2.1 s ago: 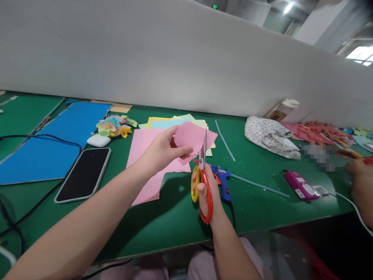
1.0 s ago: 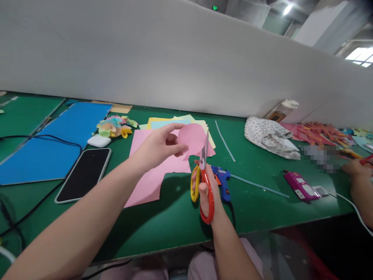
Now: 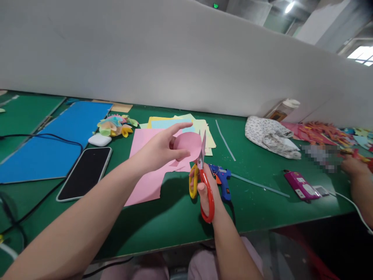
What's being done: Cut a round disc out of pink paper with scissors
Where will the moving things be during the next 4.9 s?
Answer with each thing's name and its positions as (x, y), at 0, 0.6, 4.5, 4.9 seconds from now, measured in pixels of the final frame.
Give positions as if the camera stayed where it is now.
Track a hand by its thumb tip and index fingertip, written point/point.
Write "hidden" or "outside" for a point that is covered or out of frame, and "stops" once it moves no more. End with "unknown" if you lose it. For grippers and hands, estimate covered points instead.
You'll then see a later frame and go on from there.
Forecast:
pink paper disc: (188, 146) (184, 142) (188, 143) (188, 133)
left hand: (190, 152)/(190, 126) (185, 146)/(184, 121) (155, 143)/(152, 133) (188, 143)/(185, 134)

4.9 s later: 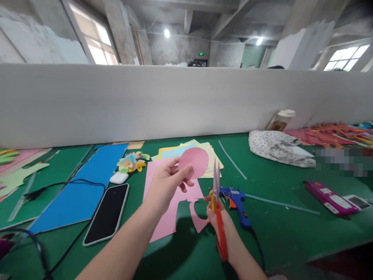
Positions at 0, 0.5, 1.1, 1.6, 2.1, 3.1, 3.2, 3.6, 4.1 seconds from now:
pink paper disc: (194, 163) (198, 169) (202, 172) (203, 173) (203, 173) (197, 169) (196, 169) (194, 167) (190, 165)
left hand: (195, 172)/(191, 164) (201, 175)/(196, 168) (205, 178)/(202, 173) (207, 185)/(203, 178) (208, 181)/(203, 180) (197, 175)/(196, 164) (196, 174)/(194, 164) (194, 168)/(191, 163) (189, 163)/(184, 155)
right hand: (208, 200)/(206, 200) (204, 205)/(203, 204) (206, 205)/(202, 205) (205, 202)/(203, 205) (205, 203)/(204, 208) (205, 205)/(203, 212) (205, 205)/(203, 213) (204, 206)/(203, 215) (202, 205)/(201, 216)

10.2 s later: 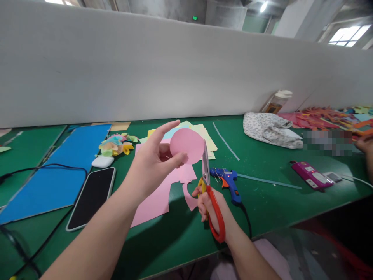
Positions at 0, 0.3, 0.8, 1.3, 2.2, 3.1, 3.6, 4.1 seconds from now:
pink paper disc: (187, 146) (187, 146) (184, 149) (184, 153) (183, 147) (179, 139) (184, 145) (186, 152)
left hand: (187, 154)/(178, 124) (187, 153)/(175, 122) (191, 154)/(176, 123) (190, 161)/(184, 125) (186, 154)/(173, 120) (179, 145)/(165, 116) (182, 151)/(171, 119) (184, 157)/(176, 124)
right hand: (201, 187)/(194, 196) (202, 189)/(195, 198) (195, 191)/(189, 198) (192, 181)/(192, 196) (196, 190)/(193, 199) (194, 191)/(191, 201) (199, 190)/(190, 194) (196, 184)/(190, 192)

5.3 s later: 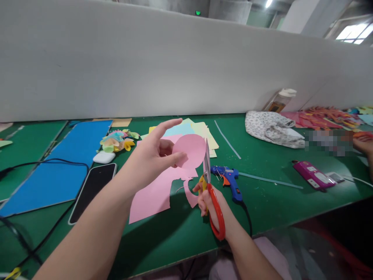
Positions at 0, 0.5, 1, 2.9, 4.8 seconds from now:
pink paper disc: (189, 151) (187, 150) (184, 148) (180, 151) (182, 149)
left hand: (187, 153)/(181, 122) (185, 150)/(176, 119) (182, 148)/(172, 117) (189, 156)/(179, 121) (185, 153)/(176, 120)
right hand: (198, 180)/(194, 192) (198, 181)/(196, 194) (199, 188)/(195, 196) (192, 190)/(191, 197) (195, 182)/(192, 196)

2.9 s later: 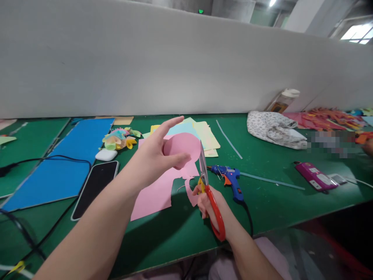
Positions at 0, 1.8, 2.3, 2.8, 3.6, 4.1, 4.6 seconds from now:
left hand: (191, 155)/(182, 120) (187, 151)/(179, 119) (189, 152)/(183, 120) (187, 150)/(178, 117) (184, 148)/(173, 114) (189, 152)/(181, 118) (183, 148)/(175, 116)
right hand: (193, 188)/(192, 196) (197, 181)/(193, 195) (198, 184)/(195, 196) unknown

